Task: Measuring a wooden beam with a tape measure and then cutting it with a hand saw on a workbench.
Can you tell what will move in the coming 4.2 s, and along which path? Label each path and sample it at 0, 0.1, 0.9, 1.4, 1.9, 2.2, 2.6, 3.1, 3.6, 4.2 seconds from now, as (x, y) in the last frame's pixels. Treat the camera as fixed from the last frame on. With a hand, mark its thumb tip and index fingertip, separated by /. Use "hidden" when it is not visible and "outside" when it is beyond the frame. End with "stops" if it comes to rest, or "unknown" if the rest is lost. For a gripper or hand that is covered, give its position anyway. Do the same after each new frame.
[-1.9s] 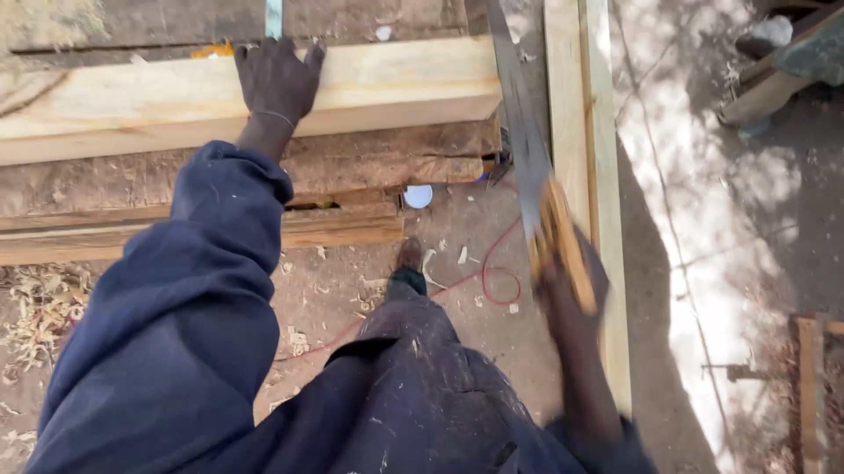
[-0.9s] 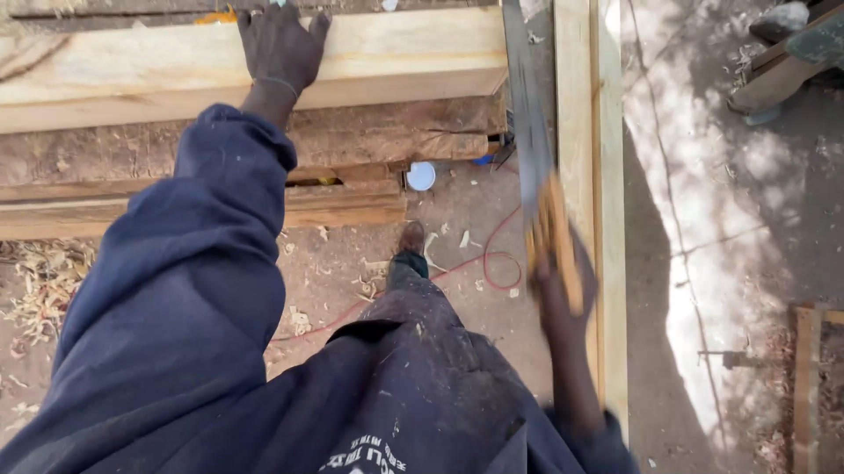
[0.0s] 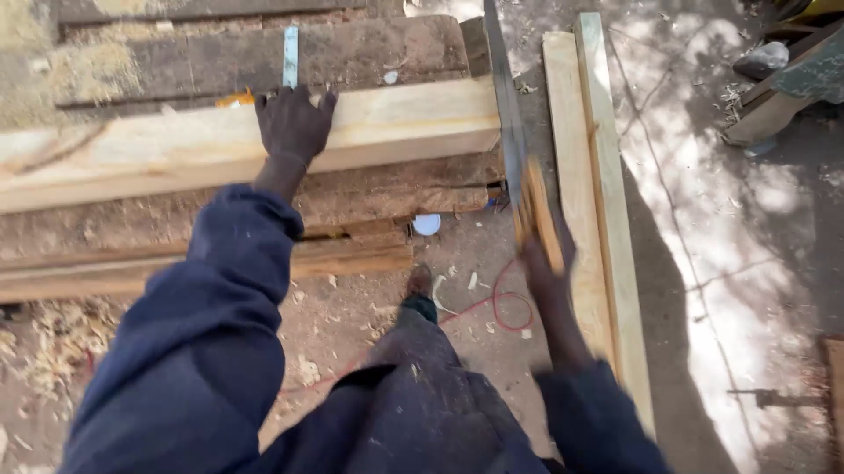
hand saw with wooden handle: (517, 145) (516, 94) (512, 118) (503, 80) (503, 86) (527, 216) (508, 97) (503, 97) (537, 221) (540, 232)
thick pale wooden beam with a knot: (251, 142) (256, 140) (237, 138) (237, 148) (232, 134) (245, 142) (259, 148) (237, 142) (235, 141) (213, 139)
right hand: (533, 242)/(533, 240) (525, 178)/(521, 173) (532, 208)/(543, 165) (525, 153)/(530, 113) (523, 175)/(526, 154) (541, 318)/(558, 280) (524, 169)/(529, 129) (526, 192)/(529, 167) (559, 318)/(579, 283) (558, 341)/(577, 298)

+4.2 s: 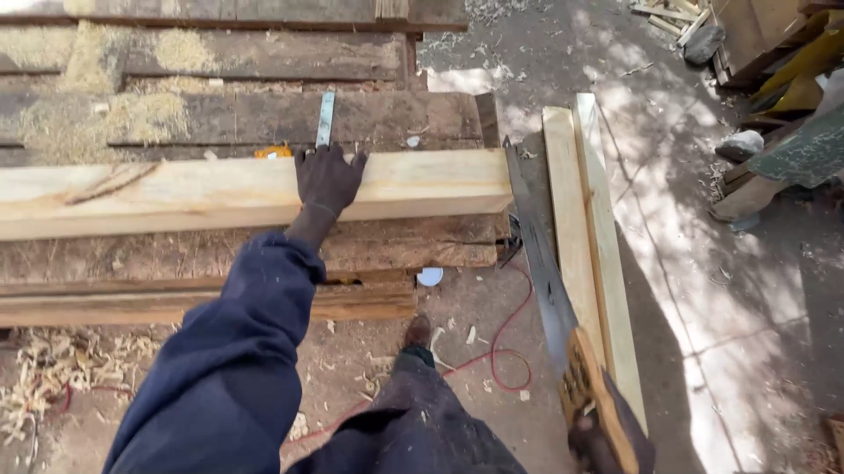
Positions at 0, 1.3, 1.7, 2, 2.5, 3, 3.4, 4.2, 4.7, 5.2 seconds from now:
hand saw with wooden handle: (551, 296) (548, 302) (530, 225) (534, 234) (551, 301) (529, 213) (517, 136) (506, 141) (510, 158) (545, 308)
thick pale wooden beam with a knot: (256, 192) (280, 192) (269, 187) (270, 199) (264, 195) (260, 194) (264, 186) (251, 200) (255, 188) (275, 192)
right hand: (570, 404)/(586, 362) (573, 394)/(585, 360) (549, 327)/(557, 297) (552, 320)/(567, 291) (577, 400)/(592, 360) (548, 291)/(567, 260) (535, 203)/(542, 183) (527, 187)/(536, 161) (531, 235)/(540, 216) (562, 403)/(579, 364)

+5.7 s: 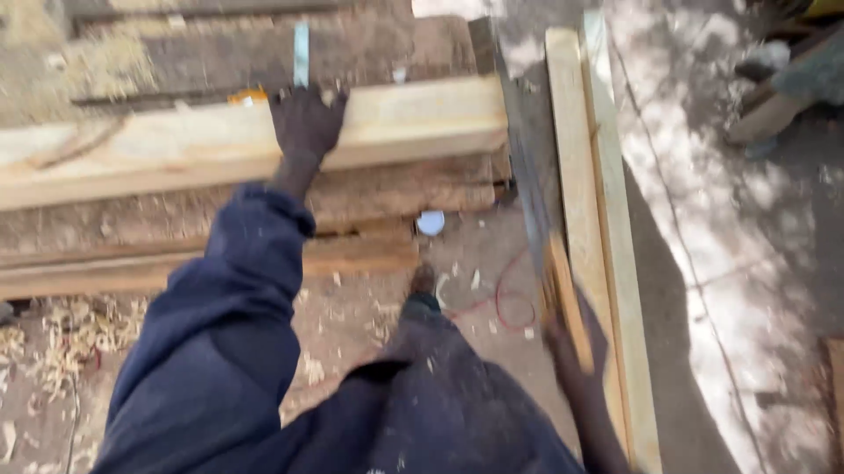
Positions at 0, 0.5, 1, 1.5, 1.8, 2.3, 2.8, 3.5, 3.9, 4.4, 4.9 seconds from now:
hand saw with wooden handle: (535, 213) (515, 67) (512, 60) (538, 240) (517, 118) (517, 82) (532, 224) (516, 140) (509, 80) (512, 55) (509, 38)
thick pale wooden beam with a knot: (253, 142) (241, 130) (238, 114) (253, 131) (258, 143) (256, 114) (258, 139) (242, 134) (244, 136) (244, 124) (240, 114)
left hand: (343, 80)/(316, 93) (345, 81)/(319, 92) (342, 76)/(312, 83) (341, 81)/(315, 94) (339, 81)/(313, 88) (340, 84)/(311, 88) (345, 84)/(317, 98) (337, 70)/(312, 86) (403, 111)/(368, 56) (453, 130)/(423, 57) (451, 104)/(422, 58)
right hand: (550, 309)/(571, 275) (533, 144)/(541, 108) (528, 148)/(527, 139) (551, 332)/(572, 299) (532, 193)/(538, 164) (527, 177)/(533, 167) (544, 313)/(550, 300) (533, 239)/(542, 220) (522, 156)/(530, 116) (521, 139)/(530, 93) (521, 114)/(534, 78)

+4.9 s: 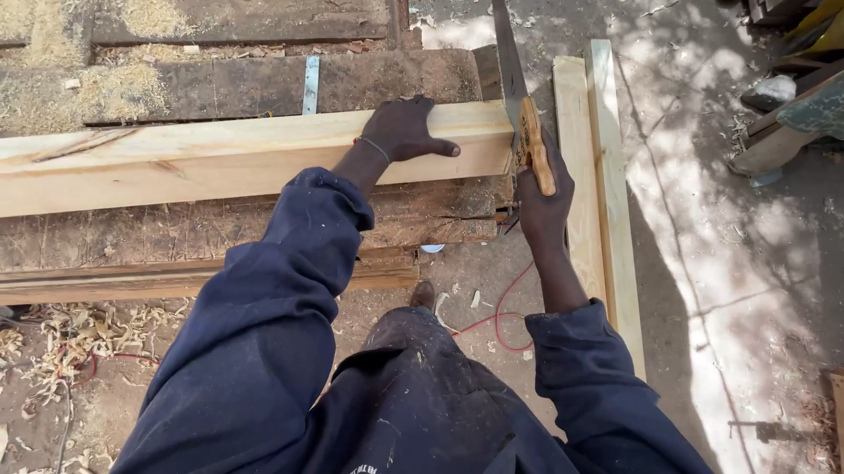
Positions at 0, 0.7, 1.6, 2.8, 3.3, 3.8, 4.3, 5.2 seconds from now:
hand saw with wooden handle: (517, 99) (517, 106) (542, 290) (532, 211) (509, 125) (514, 155) (541, 298) (508, 135)
thick pale wooden beam with a knot: (256, 158) (258, 159) (262, 161) (273, 158) (254, 175) (252, 156) (283, 151) (259, 167)
right hand: (528, 169)/(541, 137) (526, 180)/(529, 148) (548, 390)/(569, 346) (539, 314)/(556, 277) (525, 183)/(532, 155) (532, 259)/(537, 246) (548, 393)/(567, 359) (521, 201)/(527, 177)

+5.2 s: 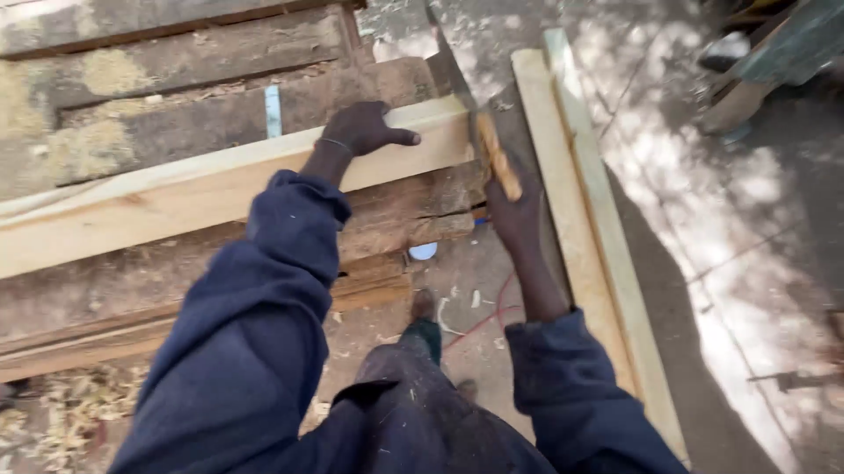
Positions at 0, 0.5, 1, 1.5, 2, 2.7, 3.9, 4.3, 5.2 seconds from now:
hand saw with wooden handle: (472, 112) (483, 121) (520, 254) (528, 289) (489, 166) (516, 247) (500, 191) (476, 90) (519, 264)
thick pale wooden beam with a knot: (237, 184) (238, 166) (239, 170) (239, 179) (239, 162) (242, 187) (247, 156) (243, 167) (242, 181)
left hand: (424, 127)/(390, 97) (426, 131)/(392, 110) (423, 130)/(388, 112) (423, 131)/(389, 99) (419, 136)/(385, 110) (423, 147)/(392, 108) (416, 121)/(382, 111) (418, 127)/(389, 110) (419, 118)/(385, 107)
right hand: (496, 174)/(498, 150) (507, 213)/(516, 186) (538, 344)/(550, 316) (551, 377)/(559, 363) (510, 270)/(521, 239) (531, 329)/(539, 325) (514, 276)/(527, 246) (488, 163)/(497, 135) (530, 345)/(553, 314)

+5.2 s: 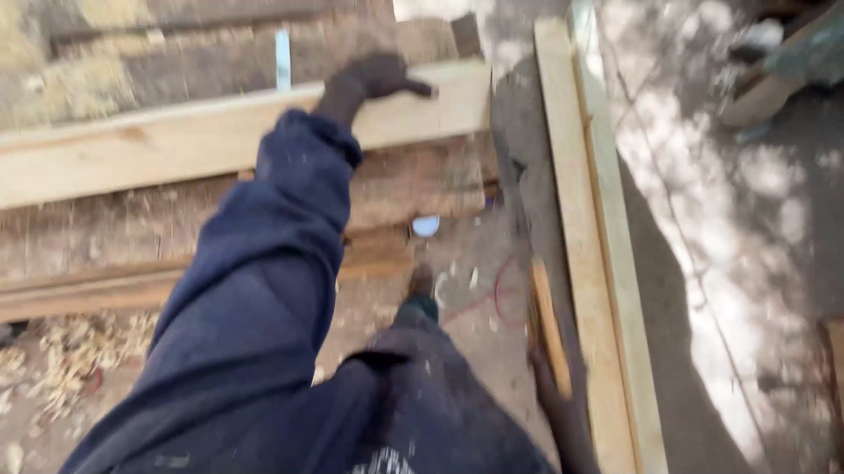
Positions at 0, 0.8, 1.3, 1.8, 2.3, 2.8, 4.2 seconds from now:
hand saw with wooden handle: (527, 244) (529, 249) (528, 272) (507, 153) (493, 83) (495, 62) (499, 83)
thick pale wooden beam with a knot: (245, 133) (247, 119) (238, 123) (243, 112) (242, 128) (240, 101) (241, 121)
right hand: (531, 326)/(556, 297) (535, 345)/(549, 309) (535, 359)/(554, 341) (515, 252)/(528, 232) (506, 155)/(514, 128) (503, 164)/(518, 138) (509, 174)/(511, 150)

